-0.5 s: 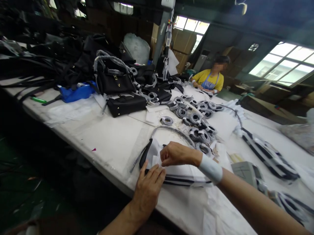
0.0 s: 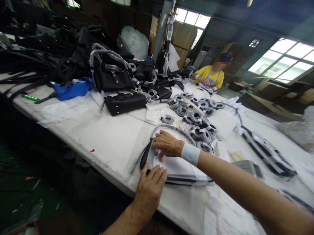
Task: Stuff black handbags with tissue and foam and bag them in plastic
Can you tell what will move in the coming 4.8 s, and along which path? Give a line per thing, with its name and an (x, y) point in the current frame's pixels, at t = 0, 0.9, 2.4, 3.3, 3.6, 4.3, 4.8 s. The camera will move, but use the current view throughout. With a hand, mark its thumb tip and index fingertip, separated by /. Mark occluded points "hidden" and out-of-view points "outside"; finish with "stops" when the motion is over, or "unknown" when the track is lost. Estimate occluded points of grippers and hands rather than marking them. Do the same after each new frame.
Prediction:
black handbag wrapped in white foam: (174, 166) (174, 162) (172, 162) (174, 177) stops
left hand: (164, 180)/(169, 171) (164, 159)/(165, 157) (149, 151)/(145, 138) (173, 135)/(173, 136) (183, 133)/(180, 129) (184, 131)/(181, 128) (187, 122)/(183, 124)
right hand: (158, 156)/(158, 148) (187, 156)/(184, 147) (212, 188)/(206, 189) (206, 171)/(204, 175) (206, 172)/(204, 176) (206, 172)/(204, 176) (208, 170)/(205, 172)

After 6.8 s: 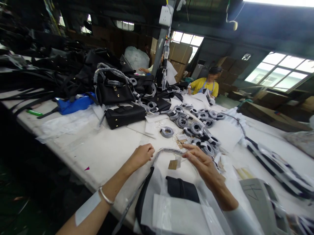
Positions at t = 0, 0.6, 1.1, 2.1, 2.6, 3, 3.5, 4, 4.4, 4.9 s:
black handbag wrapped in white foam: (178, 206) (177, 202) (175, 200) (171, 202) (172, 205) (172, 204) (170, 200) (175, 206) (177, 206) (180, 205)
brown hang tag with string: (173, 164) (175, 175) (169, 171) hidden hidden hidden (148, 164) (140, 169) (140, 164) (149, 158)
left hand: (157, 153)/(156, 155) (160, 160)/(160, 157) (154, 160)/(151, 163) (149, 162)/(153, 157) (151, 163)/(153, 155) (150, 163)/(154, 157) (143, 164)/(147, 159) (132, 171)/(137, 167) (135, 166)/(137, 164) (133, 162)/(131, 155)
right hand: (187, 154)/(184, 158) (159, 162)/(159, 164) (158, 166)/(157, 162) (157, 159)/(156, 159) (150, 166)/(152, 168) (150, 163)/(151, 157) (150, 157)/(147, 161) (156, 163)/(149, 160) (166, 161)/(162, 160) (182, 156)/(178, 150)

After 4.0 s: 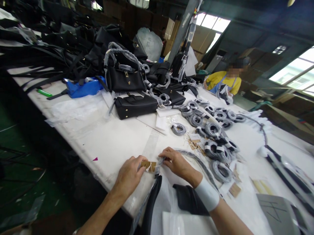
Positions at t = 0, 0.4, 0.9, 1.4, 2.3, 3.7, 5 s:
black handbag wrapped in white foam: (186, 214) (187, 212) (192, 213) (202, 222) (189, 214) (189, 207) (186, 208)
brown hang tag with string: (150, 166) (149, 161) (157, 160) stops
coiled plastic-wrapped strap: (222, 172) (222, 172) (222, 172) (215, 168) (182, 165) (181, 163) (185, 166)
left hand: (140, 167)/(145, 163) (144, 163)/(146, 160) (142, 158)/(140, 149) (172, 169)/(173, 164) (182, 155)/(183, 156) (183, 157)/(183, 155) (183, 157)/(184, 154)
right hand: (166, 162)/(159, 158) (176, 161)/(172, 159) (195, 158)/(192, 151) (219, 167)/(217, 161) (188, 161)/(186, 155) unknown

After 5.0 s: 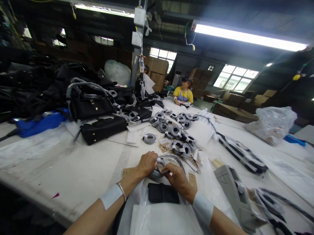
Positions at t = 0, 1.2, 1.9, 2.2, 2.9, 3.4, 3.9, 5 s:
black handbag wrapped in white foam: (162, 209) (162, 188) (162, 206) (162, 206) (164, 210) (163, 196) (163, 195) (162, 193)
small white wrapping strip: (160, 163) (159, 162) (166, 155) (168, 155) (163, 156) (159, 165) (160, 166) (157, 162)
left hand: (156, 162)/(156, 159) (157, 151)/(153, 158) (164, 156)/(161, 158) (164, 156)/(159, 160) (161, 156)/(161, 162) (162, 167)/(162, 165) (160, 171)/(162, 163) (159, 166)/(158, 165)
right hand: (164, 171)/(163, 173) (164, 162)/(160, 162) (164, 164)/(161, 162) (164, 164)/(163, 166) (165, 161)/(165, 163) (161, 165)/(165, 163) (162, 167)/(164, 167) (162, 164)/(162, 167)

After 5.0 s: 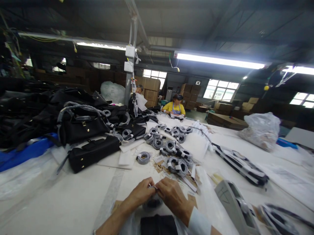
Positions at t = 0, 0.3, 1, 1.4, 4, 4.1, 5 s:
black handbag wrapped in white foam: (159, 227) (159, 228) (150, 223) (148, 220) (161, 222) (161, 222) outside
coiled plastic-wrapped strap: (154, 200) (152, 199) (148, 202) (148, 203) (150, 195) (151, 195) (152, 193)
left hand: (154, 190)/(154, 189) (155, 188)/(153, 187) (156, 185)/(150, 185) (153, 191)/(150, 185) (150, 187)/(148, 184) stops
right hand: (158, 188)/(158, 192) (160, 188)/(158, 193) (157, 197)/(151, 184) (163, 198)/(151, 182) unknown

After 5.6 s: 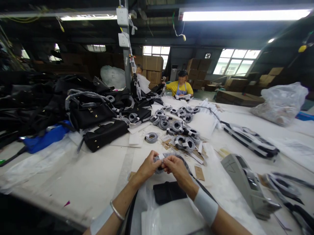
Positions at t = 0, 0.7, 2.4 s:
black handbag wrapped in white foam: (172, 209) (172, 208) (175, 216)
coiled plastic-wrapped strap: (159, 166) (161, 167) (169, 168)
left hand: (162, 160)/(158, 157) (162, 163)/(160, 160) (154, 168)/(152, 166)
right hand: (163, 158)/(165, 163) (164, 161)/(168, 157) outside

